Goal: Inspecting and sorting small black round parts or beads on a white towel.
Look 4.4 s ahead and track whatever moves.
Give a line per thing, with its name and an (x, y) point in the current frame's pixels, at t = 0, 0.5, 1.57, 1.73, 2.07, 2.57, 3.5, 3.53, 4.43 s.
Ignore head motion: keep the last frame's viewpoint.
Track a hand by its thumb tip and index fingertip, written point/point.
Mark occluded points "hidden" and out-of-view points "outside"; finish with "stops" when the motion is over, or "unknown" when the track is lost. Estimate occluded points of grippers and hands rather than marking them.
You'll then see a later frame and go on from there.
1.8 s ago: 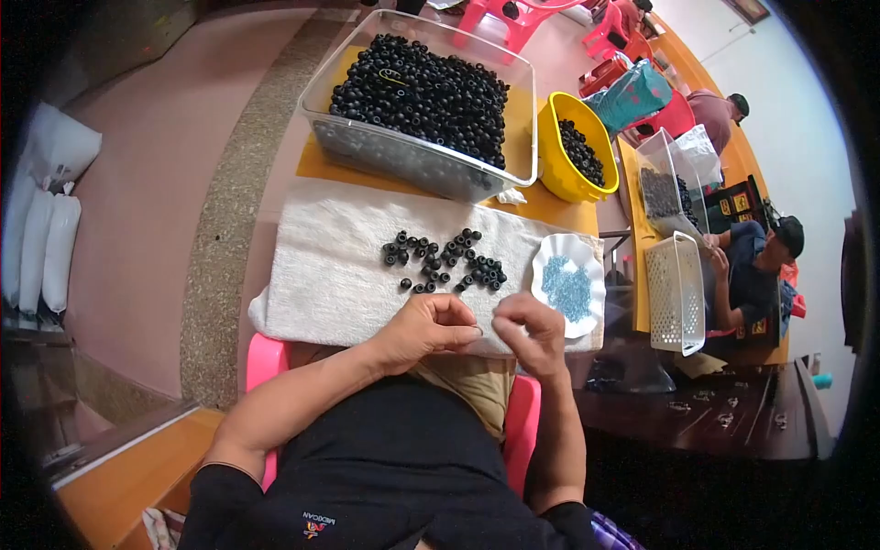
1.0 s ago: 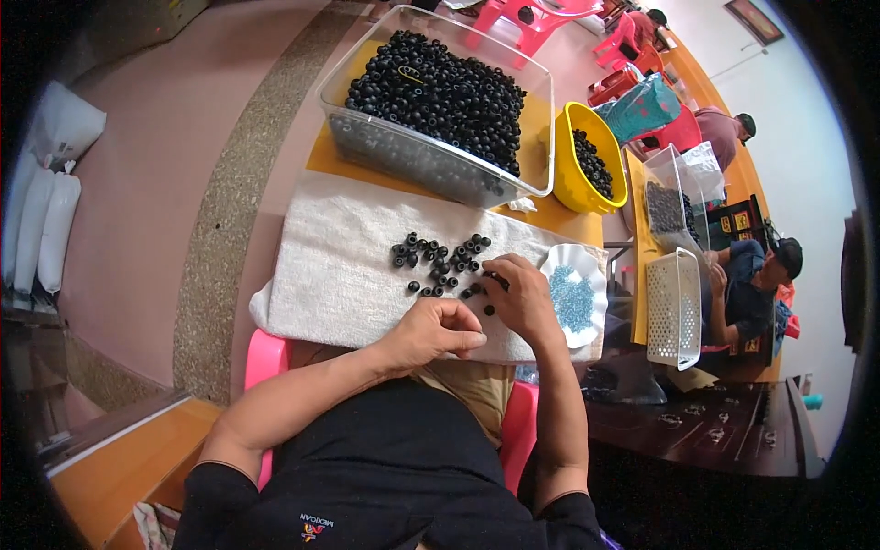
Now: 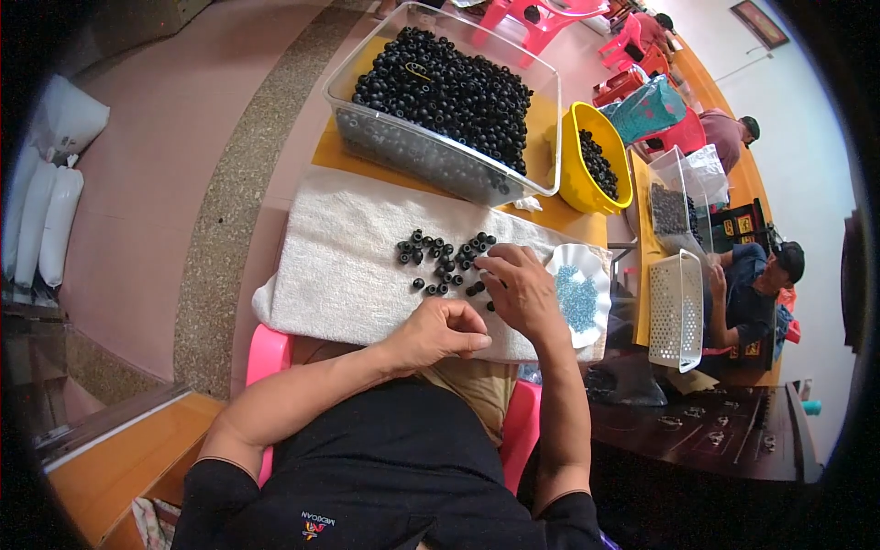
right hand: (492, 276)/(489, 264) (488, 266)/(481, 252) (456, 264)/(448, 250) (465, 265)/(459, 253) (460, 258)/(457, 252) (441, 270)/(428, 248) (419, 258)/(405, 246) (419, 257)/(406, 246) (484, 270)/(487, 265)

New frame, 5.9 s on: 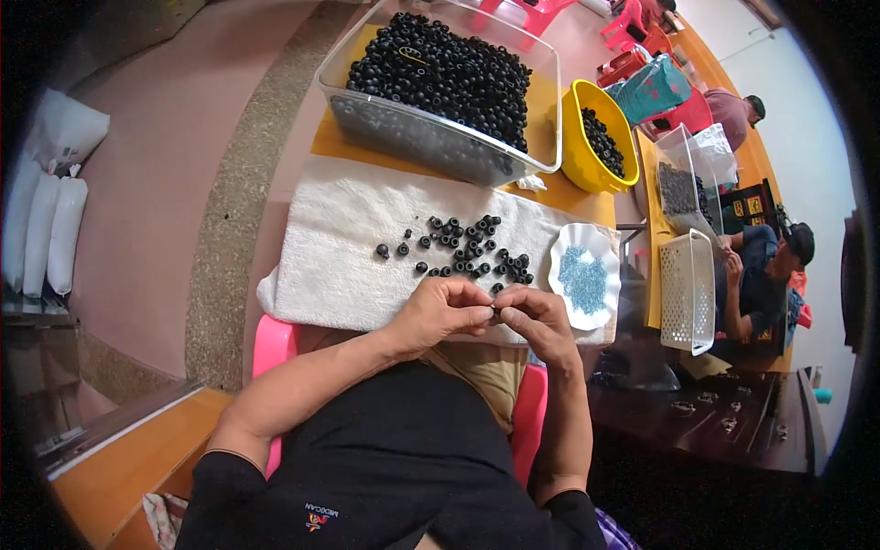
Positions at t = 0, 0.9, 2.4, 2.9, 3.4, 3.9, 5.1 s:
black round bead: (496, 312) (493, 323) (489, 307) (492, 309) (495, 311) (507, 313) (535, 280)
left hand: (487, 310)/(492, 306) (491, 331)/(485, 319) (487, 314)/(476, 312) (483, 321)/(477, 314) (490, 319)/(481, 313) (488, 306)/(487, 306) (485, 304)/(484, 302)
right hand: (501, 313)/(495, 309) (499, 328)/(495, 327) (488, 319)/(497, 299) (486, 327)/(490, 312) (488, 325)/(504, 304) (498, 319)/(530, 292) (528, 285)/(549, 266)

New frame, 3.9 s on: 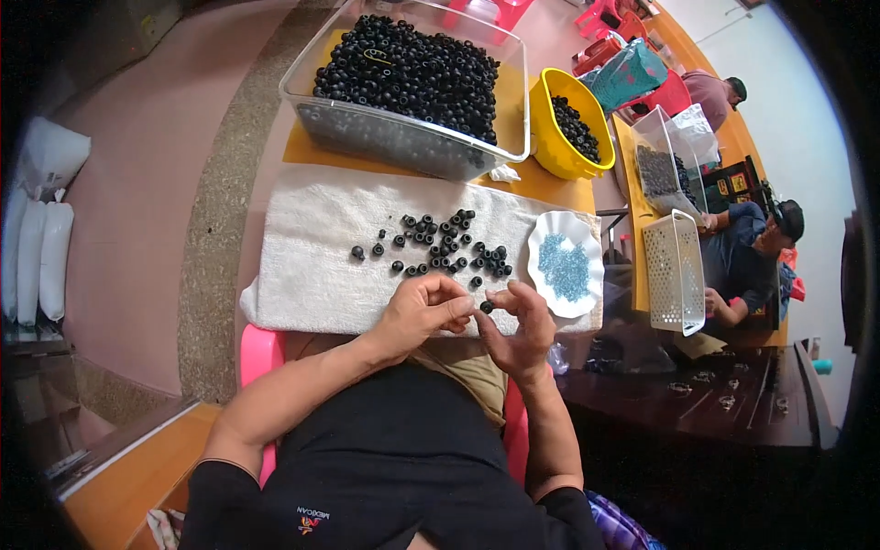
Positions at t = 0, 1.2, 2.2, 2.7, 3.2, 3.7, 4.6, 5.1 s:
black round bead: (357, 252) (357, 252) (357, 252) (359, 256) (442, 254) (465, 290) hidden hidden
black round bead: (487, 307) (512, 271) hidden hidden hidden hidden hidden hidden
left hand: (467, 301)/(467, 301) (464, 299)/(464, 297) (478, 329)/(477, 322) (480, 329)/(481, 317) (470, 306)/(470, 300) (463, 298)/(467, 286) (456, 294)/(458, 289) (459, 301)/(460, 296)
right hand: (479, 313)/(509, 283) (506, 277)/(524, 256) (431, 246)/(424, 238) (374, 256)/(360, 245) (456, 265)/(445, 244) (475, 299)/(471, 287) (512, 294)/(511, 287) (552, 289)/(549, 282)

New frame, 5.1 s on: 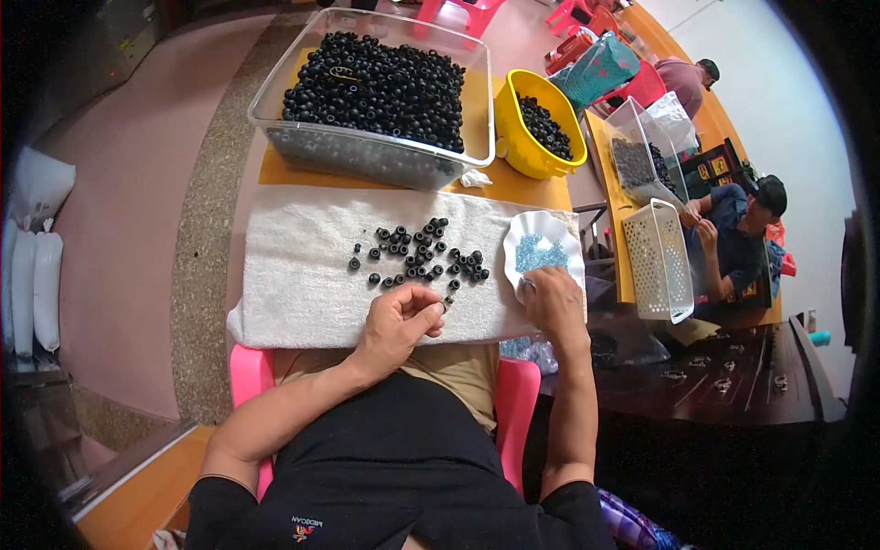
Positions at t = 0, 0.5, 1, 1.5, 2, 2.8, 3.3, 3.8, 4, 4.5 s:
left hand: (438, 309)/(439, 303) (439, 310)/(440, 305) (438, 308)/(438, 305) (436, 305)/(438, 302) (436, 306)/(437, 304) (459, 311)/(458, 310) (537, 291)/(534, 300) stops

